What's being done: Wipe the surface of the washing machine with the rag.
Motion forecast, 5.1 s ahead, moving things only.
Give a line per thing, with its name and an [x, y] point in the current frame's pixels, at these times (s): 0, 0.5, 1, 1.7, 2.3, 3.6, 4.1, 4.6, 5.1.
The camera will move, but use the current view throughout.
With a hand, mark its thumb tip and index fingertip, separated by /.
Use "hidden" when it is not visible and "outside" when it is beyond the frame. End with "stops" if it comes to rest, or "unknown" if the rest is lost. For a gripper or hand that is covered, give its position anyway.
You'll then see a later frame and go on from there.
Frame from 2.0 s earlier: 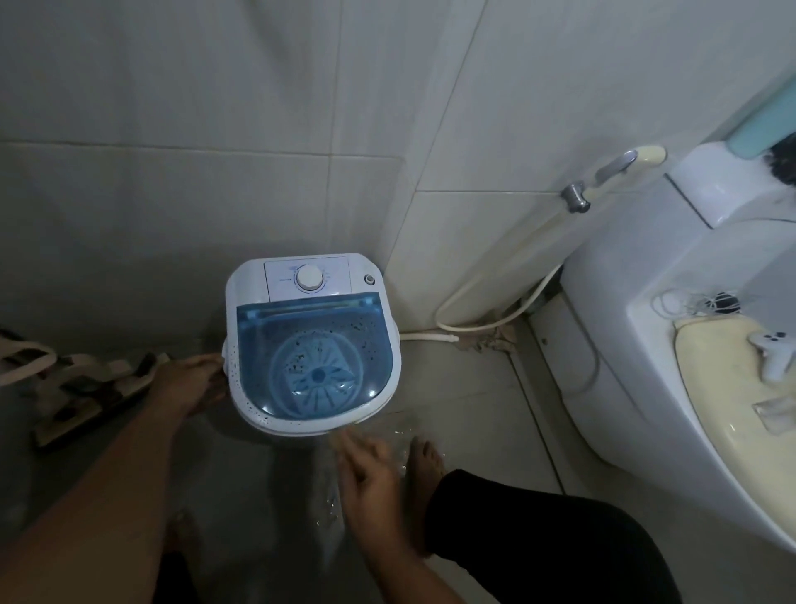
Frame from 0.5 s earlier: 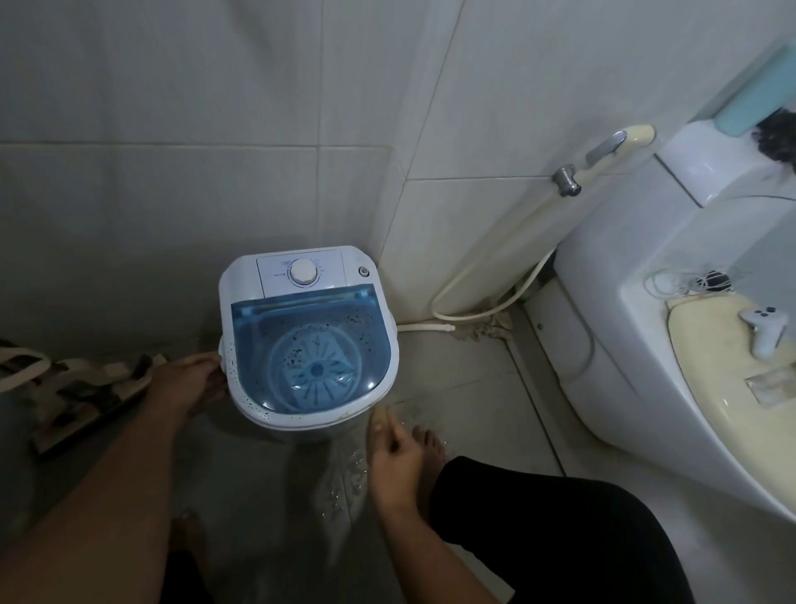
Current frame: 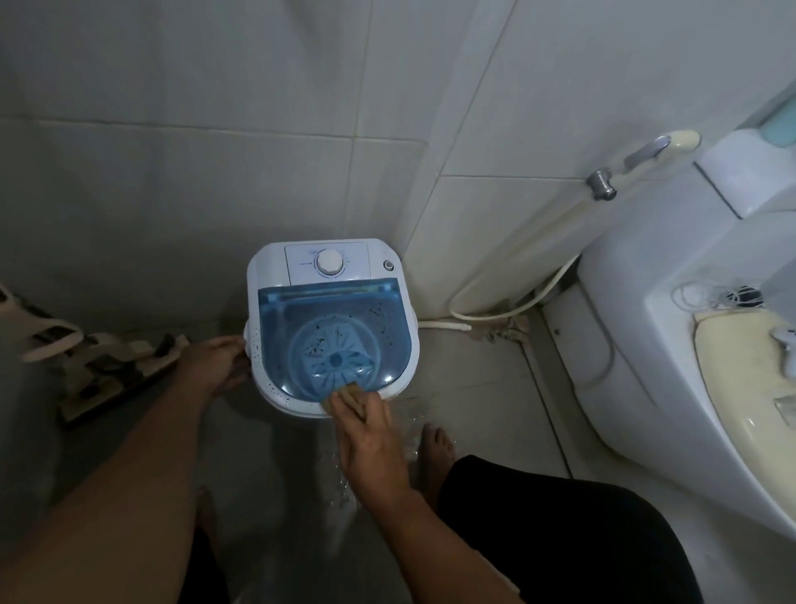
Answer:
brown rag: [346, 399] [334, 407] [411, 264] [386, 246] [386, 232] [410, 251] [401, 275] [414, 339] [345, 407]
right hand: [334, 420]/[329, 394] [329, 435]/[315, 405] [414, 273]/[414, 256] [391, 251]/[386, 243] [388, 243]/[387, 227] [409, 251]/[409, 250] [400, 277]/[394, 271] [413, 353]/[417, 332] [353, 426]/[342, 403]

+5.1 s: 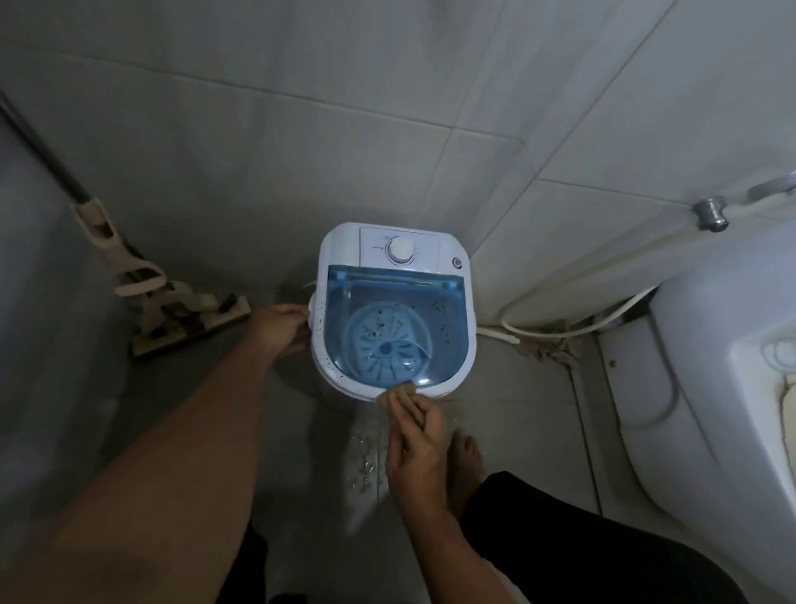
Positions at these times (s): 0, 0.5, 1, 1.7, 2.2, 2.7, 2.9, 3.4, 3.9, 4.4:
brown rag: [397, 396] [335, 373] [323, 355] [309, 308] [323, 221] [313, 274] [306, 313] [336, 225] [326, 232] [315, 357]
right hand: [401, 417]/[395, 392] [337, 401]/[322, 376] [326, 383]/[309, 370] [330, 315]/[302, 302] [324, 223]/[322, 216] [337, 292]/[310, 275] [329, 331]/[298, 312] [348, 233]/[333, 222] [327, 232]/[321, 226] [330, 372]/[308, 365]

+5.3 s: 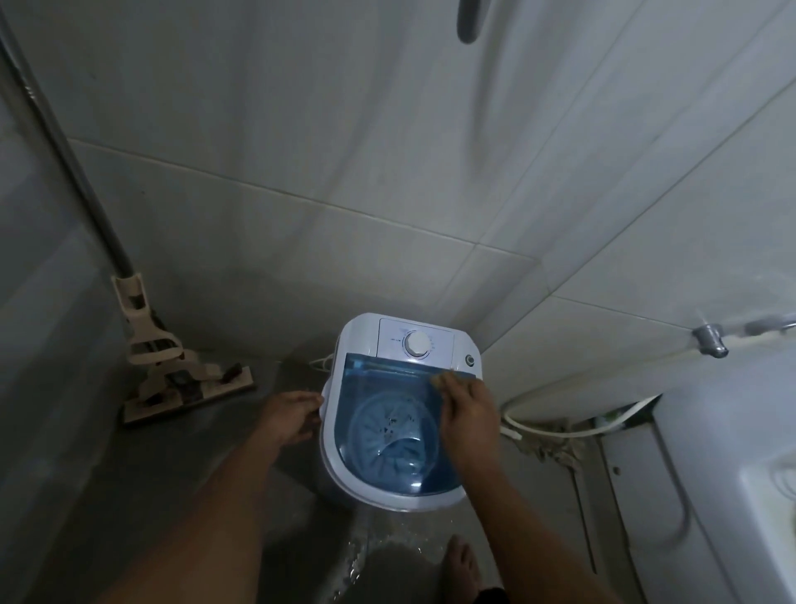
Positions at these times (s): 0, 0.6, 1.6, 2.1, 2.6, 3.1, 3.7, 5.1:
brown rag: [444, 380] [462, 392] [408, 423] [426, 438] [460, 421] [464, 399] [476, 402] [346, 395]
right hand: [443, 395]/[441, 376] [463, 401]/[464, 382] [410, 442]/[401, 418] [423, 460]/[424, 429] [462, 439]/[462, 415] [462, 409]/[462, 391] [474, 413]/[474, 396] [350, 416]/[334, 399]

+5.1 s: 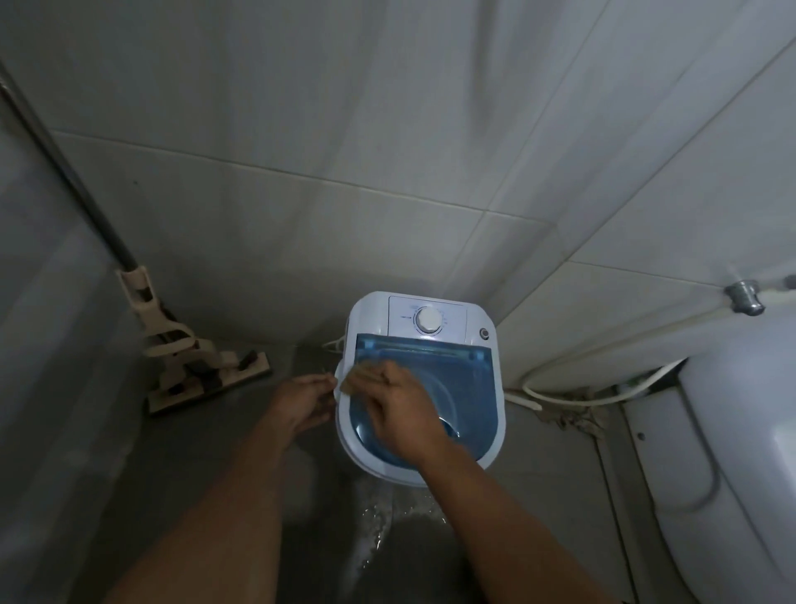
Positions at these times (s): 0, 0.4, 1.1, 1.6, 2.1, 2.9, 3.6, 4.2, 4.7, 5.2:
brown rag: [358, 376] [484, 417] [393, 400] [335, 484] [339, 464] [345, 378] [356, 331] [344, 416] [398, 528] [471, 526]
left hand: [337, 385]/[338, 382] [336, 384]/[339, 380] [335, 384]/[340, 380] [337, 382]/[339, 380] [335, 384]/[340, 382] [332, 382]/[337, 379] [335, 382]/[338, 378] [336, 384]/[339, 383] [327, 407]/[333, 402] [404, 486]/[414, 471]
right hand: [363, 396]/[346, 380] [479, 436]/[480, 410] [399, 422]/[391, 397] [342, 516]/[317, 490] [348, 490]/[323, 478] [355, 397]/[341, 381] [363, 343]/[350, 328] [356, 434]/[337, 423] [403, 554]/[380, 538] [468, 540]/[463, 499]

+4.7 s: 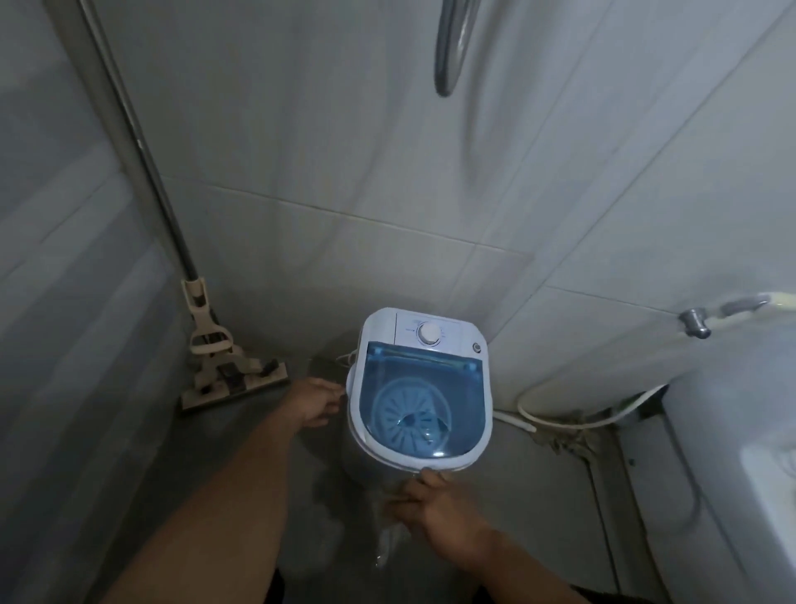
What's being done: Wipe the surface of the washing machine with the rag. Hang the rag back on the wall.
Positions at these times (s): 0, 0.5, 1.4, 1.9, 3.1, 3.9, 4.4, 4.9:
brown rag: [396, 501] [445, 455] [366, 417] [376, 430] [427, 404] outside outside outside
left hand: [341, 396]/[347, 393] [399, 417]/[407, 415] [348, 383]/[351, 388] [351, 383]/[353, 386] [403, 391]/[403, 355] unknown
right hand: [398, 522]/[380, 508] [442, 463]/[441, 437] [374, 430]/[364, 413] [387, 446]/[372, 431] [413, 398]/[426, 359] outside outside outside

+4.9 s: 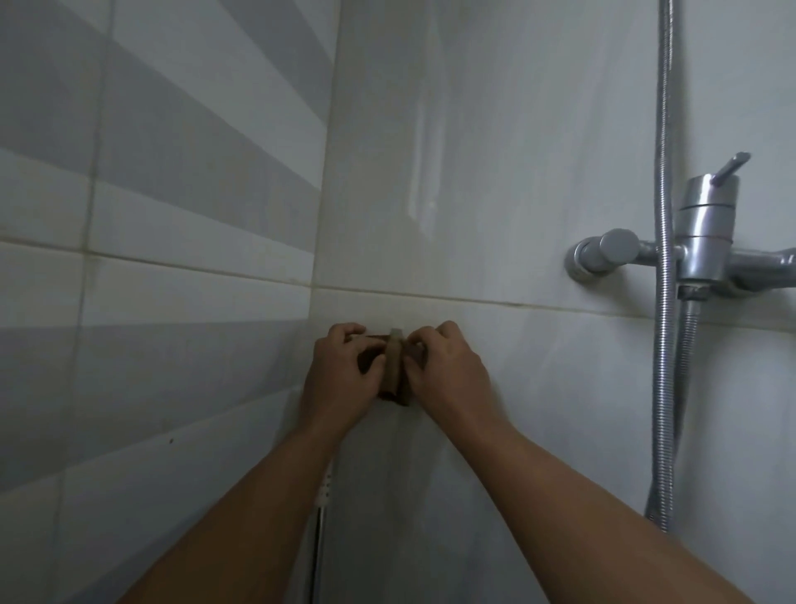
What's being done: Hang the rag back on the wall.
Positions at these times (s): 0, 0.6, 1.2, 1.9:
brown rag: [391, 369] [392, 377] [396, 382] [389, 394]
left hand: [384, 355]/[384, 344] [384, 375]/[380, 356] [381, 378]/[377, 366] [377, 351]/[371, 342]
right hand: [405, 348]/[414, 346] [412, 357]/[403, 348] [425, 373]/[417, 344] [405, 346]/[397, 337]

